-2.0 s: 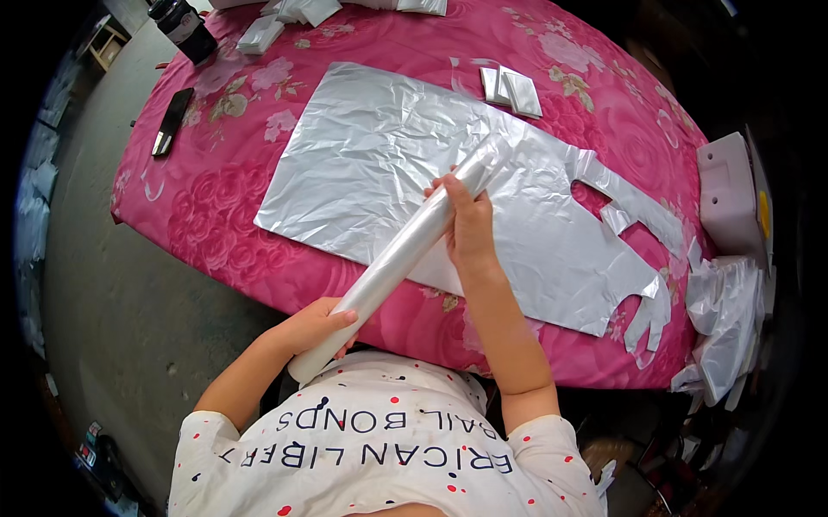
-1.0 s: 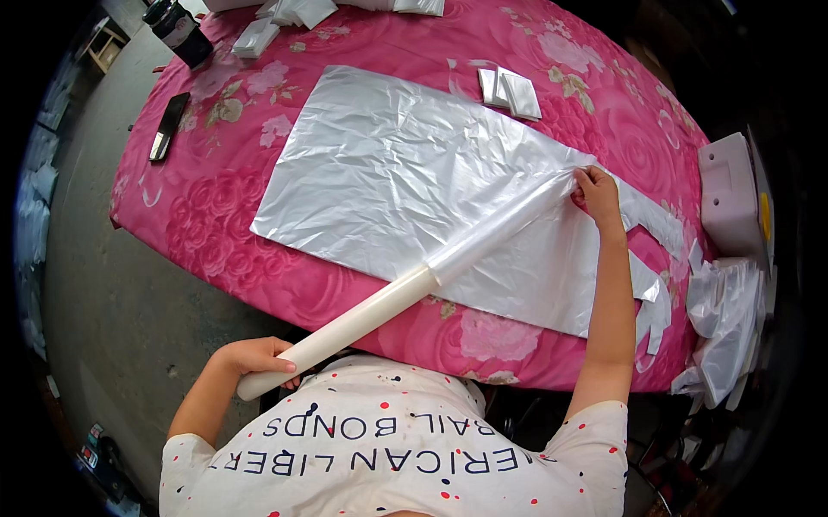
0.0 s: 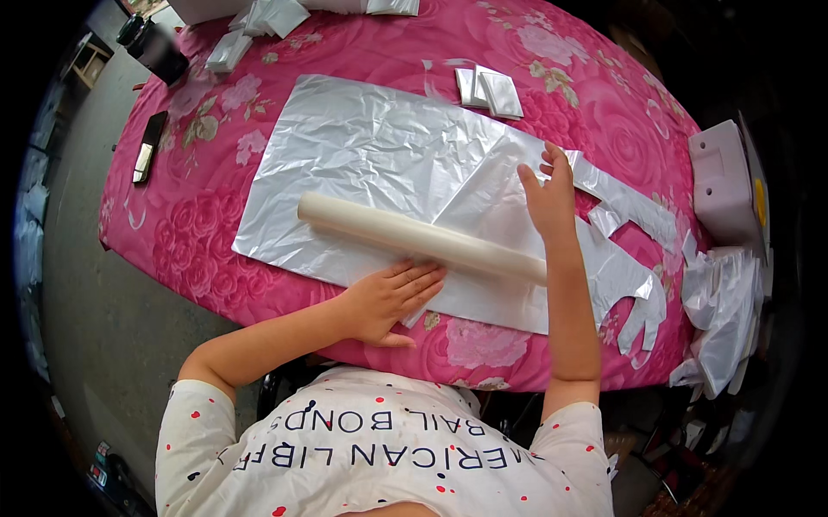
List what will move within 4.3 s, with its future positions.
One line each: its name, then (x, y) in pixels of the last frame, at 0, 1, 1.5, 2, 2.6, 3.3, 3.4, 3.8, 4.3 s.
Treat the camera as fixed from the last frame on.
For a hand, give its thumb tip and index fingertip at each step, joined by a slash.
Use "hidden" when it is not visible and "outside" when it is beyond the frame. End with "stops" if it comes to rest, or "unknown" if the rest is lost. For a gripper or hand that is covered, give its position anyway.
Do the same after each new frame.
white plastic tube: (427, 240) (450, 218) (483, 160) stops
thin white plastic apron: (468, 233) (450, 260) (444, 263) (444, 279) (460, 221) (461, 223) (462, 233) (456, 257) (450, 220)
left hand: (419, 347)/(439, 282) (441, 365)/(453, 309) (406, 346)/(420, 332) (411, 310)/(442, 264) (441, 286)/(452, 234) (430, 248)/(449, 225) (428, 259)/(448, 239) (422, 272)/(445, 244) (434, 222)/(413, 183)
right hand: (524, 165)/(544, 146) (486, 239)/(483, 205) (462, 284)/(438, 267) (461, 284)/(450, 266) (467, 239)/(467, 247) (481, 243)/(467, 222) (479, 248)/(464, 231) (474, 265)/(462, 251) (469, 213)/(474, 226)

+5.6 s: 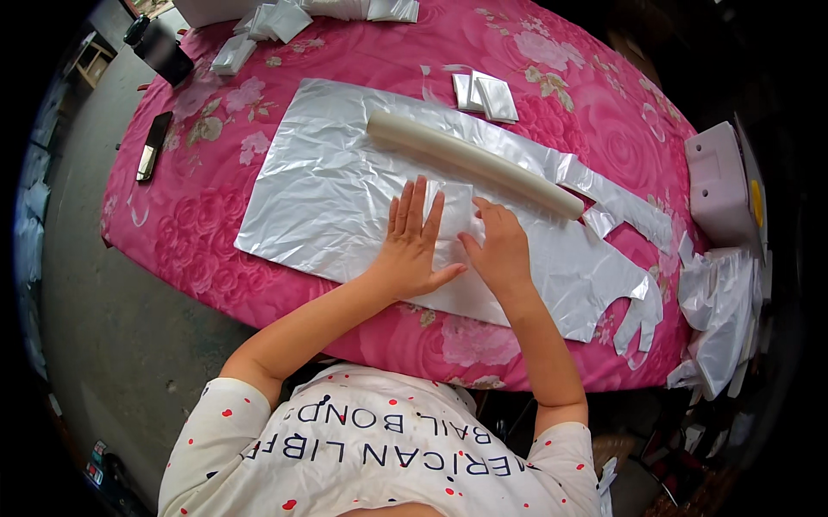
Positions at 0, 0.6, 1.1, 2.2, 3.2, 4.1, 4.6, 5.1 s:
white plastic tube: (479, 162) (479, 162) (479, 162) (503, 261) (520, 269) (525, 268) (518, 264) (525, 270)
thin white plastic apron: (450, 211) (315, 323) (377, 297) (522, 108) stops
left hand: (459, 265)/(437, 192) (312, 351)/(324, 353) (340, 329)/(339, 304) (495, 311)/(509, 258) (514, 314)/(536, 269) (541, 292)/(536, 264) (324, 199)/(327, 201) (496, 279)/(511, 242)
right hand: (461, 236)/(476, 206) (302, 354)/(304, 294) (396, 290)/(394, 282) (513, 293)/(527, 267) (636, 311)/(644, 303) (553, 309)/(565, 298) (484, 357)/(509, 354) (486, 360)/(504, 361)

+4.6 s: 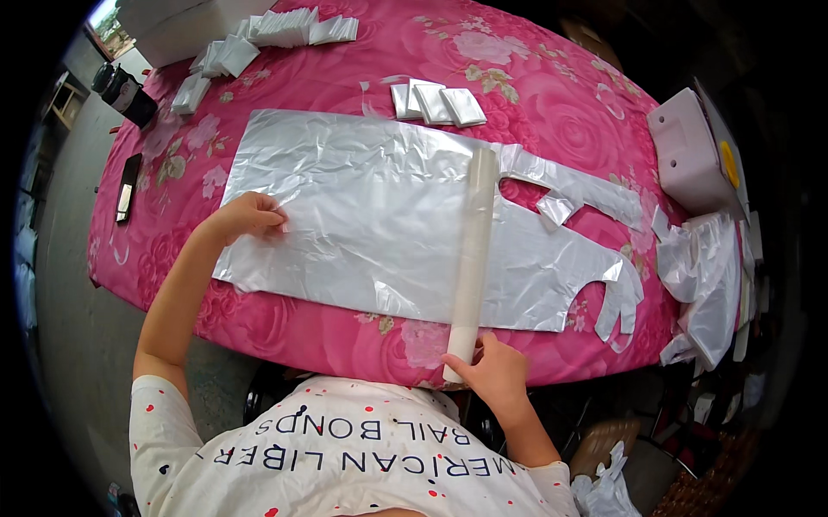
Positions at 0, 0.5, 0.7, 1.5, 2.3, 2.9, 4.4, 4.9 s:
white plastic tube: (472, 261) (482, 267) (478, 267) (478, 266) (478, 266) (478, 266) (464, 265) (307, 250)
thin white plastic apron: (382, 220) (385, 219) (380, 221) (386, 220) (390, 219) (379, 209) (372, 213) (352, 212)
left hand: (281, 222)/(285, 223) (452, 279)/(462, 240) (458, 287)/(465, 244) (457, 289)/(464, 244) (457, 289)/(463, 244) (462, 284)/(468, 240) (405, 258)/(415, 203) (213, 290)/(208, 263)
right hand: (452, 357)/(479, 351) (455, 360)/(476, 359) (455, 356)/(474, 360) (595, 177)/(592, 162) (650, 162)/(655, 149) (277, 249)/(262, 210) (447, 324)/(444, 282) (325, 271)/(310, 249)

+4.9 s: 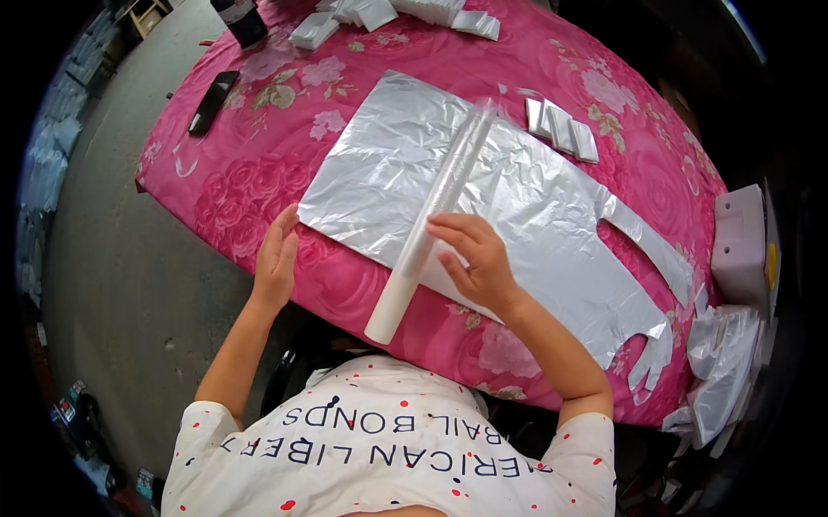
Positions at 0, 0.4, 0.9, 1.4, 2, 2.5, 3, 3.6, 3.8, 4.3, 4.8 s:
white plastic tube: (427, 227) (373, 198) (377, 195) (434, 197) (431, 205) (429, 237) (398, 293) (379, 322) (350, 342) (482, 253) (492, 241)
thin white plastic apron: (433, 200) (386, 167) (386, 151) (452, 145) (452, 157) (456, 207) (427, 267) (523, 248) (540, 251) (494, 264) (507, 268)
left hand: (294, 236)/(294, 205) (332, 274)/(308, 231) (359, 297)/(367, 262) (404, 314)/(415, 298) (416, 298)/(419, 285) (393, 281)/(394, 297) (362, 340)/(359, 342) (316, 369)/(330, 358) (301, 371)/(314, 358) (450, 290)/(474, 261) (453, 360)/(491, 312)
right hand: (439, 253)/(433, 228) (349, 202)/(342, 167) (366, 150)/(386, 138) (432, 158)/(422, 136) (415, 178)/(420, 164) (435, 194)/(437, 186) (500, 204)/(495, 214) (586, 202)/(585, 208) (609, 209)/(607, 214) (553, 194)/(552, 199) (541, 220)/(553, 198)

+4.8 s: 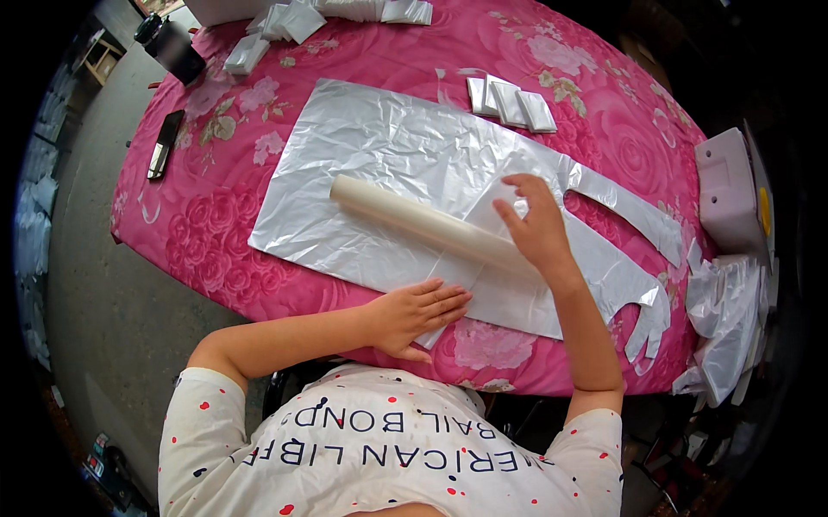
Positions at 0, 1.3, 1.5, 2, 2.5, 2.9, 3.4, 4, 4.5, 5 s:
white plastic tube: (450, 234) (484, 167) stops
thin white plastic apron: (472, 258) (454, 265) (451, 276) (448, 298) (459, 298) (462, 239) (463, 232) (457, 257) (456, 241) (460, 250)
left hand: (432, 360)/(463, 307) (434, 371)/(458, 334) (416, 365)/(436, 345) (423, 360)/(441, 326) (432, 296)/(445, 260) (459, 292)/(463, 244) (441, 271)/(460, 235) (439, 281)/(445, 250) (441, 257)/(417, 208) (476, 284)/(462, 215)
right hand: (499, 204)/(509, 178) (510, 191)/(510, 159) (482, 266)/(465, 240) (468, 305)/(453, 285) (475, 291)/(465, 276) (470, 251)/(474, 269) (475, 260)/(467, 232) (472, 272)/(467, 267) (467, 244)/(472, 260) (466, 255)/(474, 262)

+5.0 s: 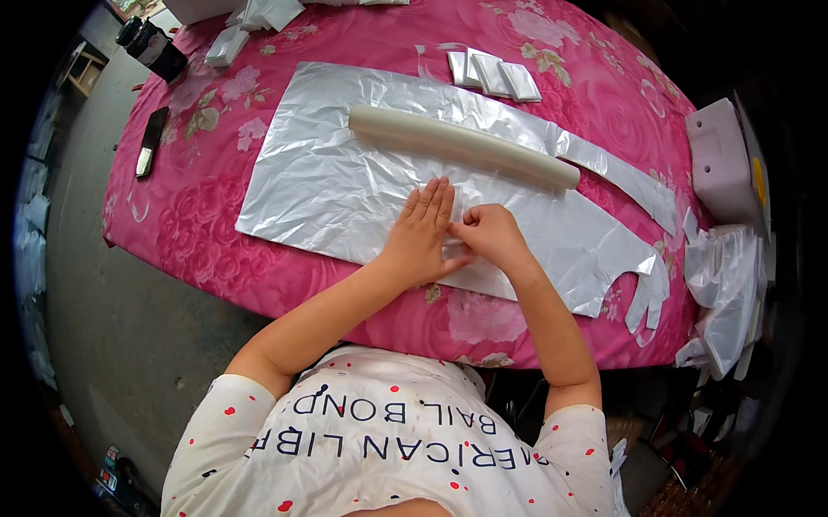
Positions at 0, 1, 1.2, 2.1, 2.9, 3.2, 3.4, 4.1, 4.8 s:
white plastic tube: (467, 143) (467, 143) (467, 143) (455, 149) (509, 231) (522, 233) (520, 234) (523, 235) (529, 237)
thin white plastic apron: (449, 222) (301, 305) (352, 253) (540, 86) stops
thin white plastic apron: (424, 187) (424, 187) (424, 187) (424, 187) (424, 187) (424, 187) (424, 187) (493, 194) (462, 194)
left hand: (467, 256)/(448, 187) (319, 336)/(332, 335) (327, 349)/(328, 347) (335, 313)/(334, 284) (507, 288)/(526, 232) (517, 290)/(538, 236) (518, 290)/(538, 237) (519, 291)/(540, 239) (505, 235)/(504, 236)
right hand: (455, 227)/(464, 235) (296, 333)/(286, 284) (324, 342)/(304, 313) (510, 153)/(521, 123) (566, 259)/(583, 235) (637, 280)/(646, 271) (642, 288)/(645, 283) (639, 294)/(645, 286) (497, 296)/(506, 278)

